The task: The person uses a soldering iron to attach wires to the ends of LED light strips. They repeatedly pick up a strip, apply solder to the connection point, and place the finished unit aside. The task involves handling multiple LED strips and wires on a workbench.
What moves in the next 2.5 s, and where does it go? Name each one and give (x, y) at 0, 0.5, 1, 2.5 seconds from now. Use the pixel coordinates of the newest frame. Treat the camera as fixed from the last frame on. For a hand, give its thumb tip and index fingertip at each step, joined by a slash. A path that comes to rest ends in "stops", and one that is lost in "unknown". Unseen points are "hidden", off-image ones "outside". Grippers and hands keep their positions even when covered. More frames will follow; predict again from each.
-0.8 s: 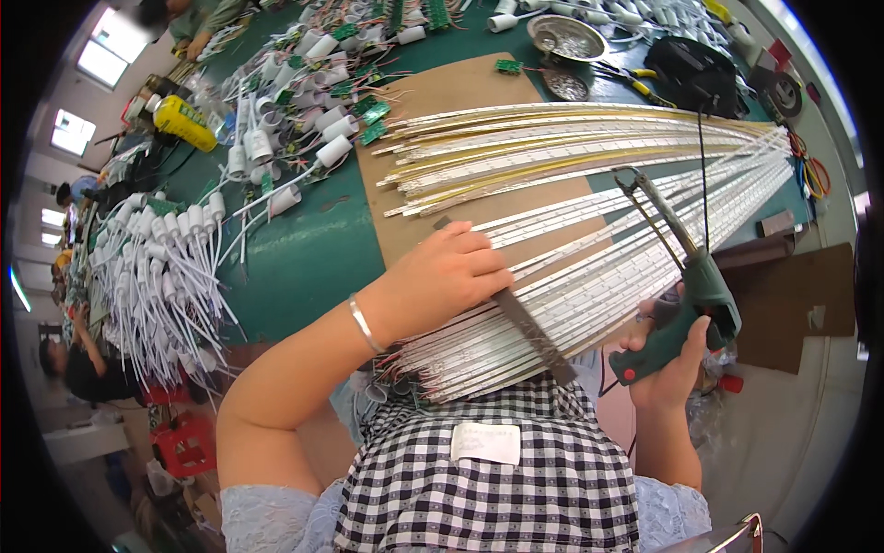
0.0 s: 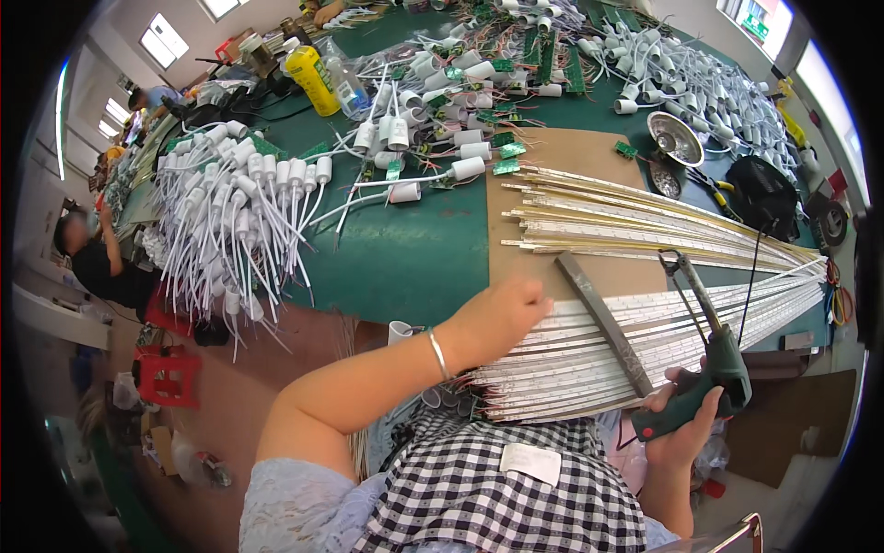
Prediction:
green soldering gun: (720, 359) (718, 354) (724, 362) (641, 349)
white end cap with cord and green circuit board: (468, 169) hidden hidden (411, 273)
left hand: (536, 319)/(547, 307) (516, 167)/(513, 155) (513, 172)/(511, 168) (494, 311)/(503, 303)
right hand: (720, 387)/(702, 352) (719, 379)/(700, 348) (720, 388)/(701, 352) (581, 382)/(588, 370)

